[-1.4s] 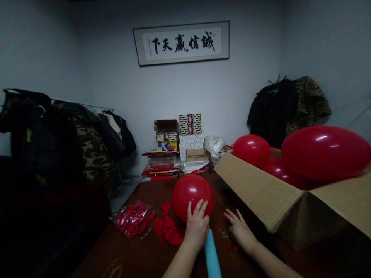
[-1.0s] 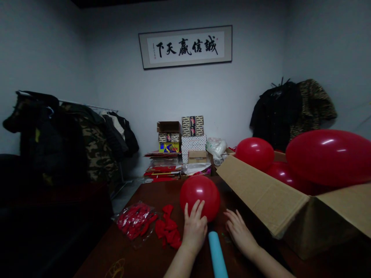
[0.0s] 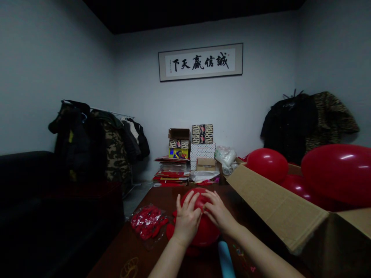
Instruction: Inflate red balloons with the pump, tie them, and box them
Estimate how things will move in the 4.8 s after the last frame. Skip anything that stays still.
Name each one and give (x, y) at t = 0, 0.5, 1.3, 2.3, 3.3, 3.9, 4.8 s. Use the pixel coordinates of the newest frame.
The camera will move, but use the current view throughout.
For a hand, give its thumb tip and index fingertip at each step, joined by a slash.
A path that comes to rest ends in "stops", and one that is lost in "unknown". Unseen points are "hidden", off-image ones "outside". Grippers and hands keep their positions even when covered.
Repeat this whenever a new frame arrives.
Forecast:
inflated red balloon: (200, 218) (200, 222) (208, 218) (205, 227) (203, 208) (207, 207) (204, 213)
left hand: (203, 212)/(201, 214) (203, 216)/(204, 215) (200, 213)/(201, 215) (198, 211)/(201, 211) (196, 212)/(199, 214) (196, 213)/(200, 214) (192, 219)/(195, 213)
right hand: (206, 212)/(203, 211) (205, 217)/(203, 215) (203, 218)/(204, 215) (205, 203)/(200, 198) (199, 213)/(195, 209) (199, 213)/(197, 213) (201, 215)/(198, 213)

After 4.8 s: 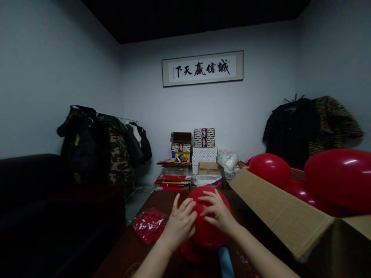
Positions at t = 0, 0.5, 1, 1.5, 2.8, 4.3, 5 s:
inflated red balloon: (208, 217) (206, 222) (202, 219) (203, 226) (208, 241) (203, 245) (194, 215)
left hand: (196, 223)/(199, 217) (196, 212)/(201, 211) (191, 212)/(197, 221) (196, 212)/(200, 207) (196, 216)/(200, 214) stops
right hand: (204, 219)/(202, 217) (203, 221)/(200, 219) (205, 216)/(201, 214) (202, 219)/(199, 219) (198, 216)/(197, 216) (205, 211)/(205, 214) (203, 205)/(202, 206)

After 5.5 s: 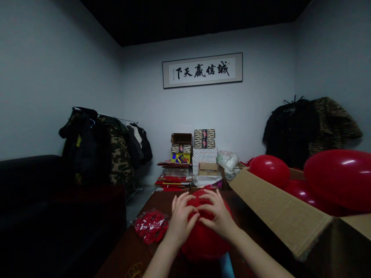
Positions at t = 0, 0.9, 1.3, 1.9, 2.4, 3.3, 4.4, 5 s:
inflated red balloon: (206, 225) (211, 215) (203, 214) (204, 232) (202, 230) (208, 220) (196, 211) (240, 165)
left hand: (196, 214)/(199, 215) (195, 213)/(198, 214) (195, 213)/(199, 214) (196, 213)/(197, 215) (194, 212)/(196, 215) (196, 215)/(200, 215) (207, 220)/(212, 219) (257, 198)/(261, 198)
right hand: (201, 220)/(198, 211) (202, 215)/(200, 213) (203, 214)/(200, 213) (203, 215)/(201, 214) (205, 216)/(202, 214) (207, 216)/(204, 214) (214, 218)/(209, 216) (266, 194)/(260, 193)

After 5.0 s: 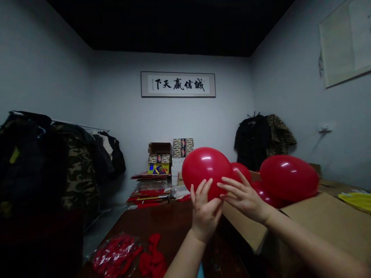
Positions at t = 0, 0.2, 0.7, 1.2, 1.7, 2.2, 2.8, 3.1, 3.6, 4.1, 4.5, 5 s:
inflated red balloon: (207, 174) (226, 168) (253, 174) (256, 176) (251, 174) (250, 174) (256, 174) (256, 174) (252, 173) (249, 172) (250, 173) (250, 176)
left hand: (220, 203)/(223, 203) (245, 197)/(247, 196) (274, 200)/(275, 202) (281, 202)/(282, 205) (233, 175)/(226, 170) (235, 173)/(231, 168) (253, 182)/(246, 169) (255, 180)/(248, 166) (257, 180)/(250, 167) (254, 180)/(248, 167) (253, 182)/(248, 170) (247, 194)/(244, 179)
right hand: (227, 198)/(222, 198) (250, 191)/(243, 185) (276, 190)/(273, 173) (289, 192)/(278, 176) (284, 181)/(286, 167) (277, 180)/(276, 166) (289, 191)/(291, 176) (283, 182)/(285, 165) (281, 182)/(281, 166) (279, 182)/(278, 166) (276, 183)/(275, 168) (266, 196)/(262, 178)

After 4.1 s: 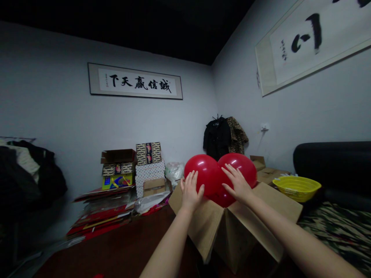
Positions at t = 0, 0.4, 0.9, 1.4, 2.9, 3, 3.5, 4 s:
left hand: (202, 185)/(198, 172) (202, 188)/(198, 175) (195, 202)/(193, 186) (157, 270)/(160, 240) outside outside outside outside
right hand: (223, 184)/(222, 168) (221, 185)/(220, 170) (211, 201)/(208, 183) (171, 273)/(166, 237) outside outside outside outside

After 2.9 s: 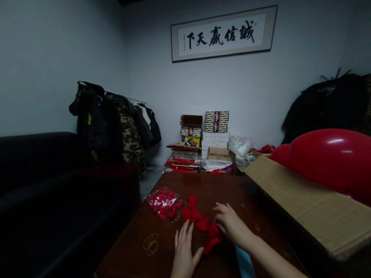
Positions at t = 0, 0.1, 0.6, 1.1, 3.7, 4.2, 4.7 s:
light blue hand pump: (244, 261) (244, 261) (244, 258) (244, 252) hidden (244, 241) (237, 224)
uninflated red balloon: (213, 238) (216, 242) (220, 244) (220, 236) (220, 232) (229, 199) (216, 191)
left hand: (198, 248)/(196, 225) (202, 248)/(199, 225) (219, 246)/(216, 246) (220, 246)/(223, 245) (220, 230)/(225, 230) (229, 203)/(230, 202) (223, 192)/(225, 192)
right hand: (220, 225)/(216, 226) (222, 222)/(217, 224) (232, 226)/(235, 219) (239, 248)/(245, 239) unknown

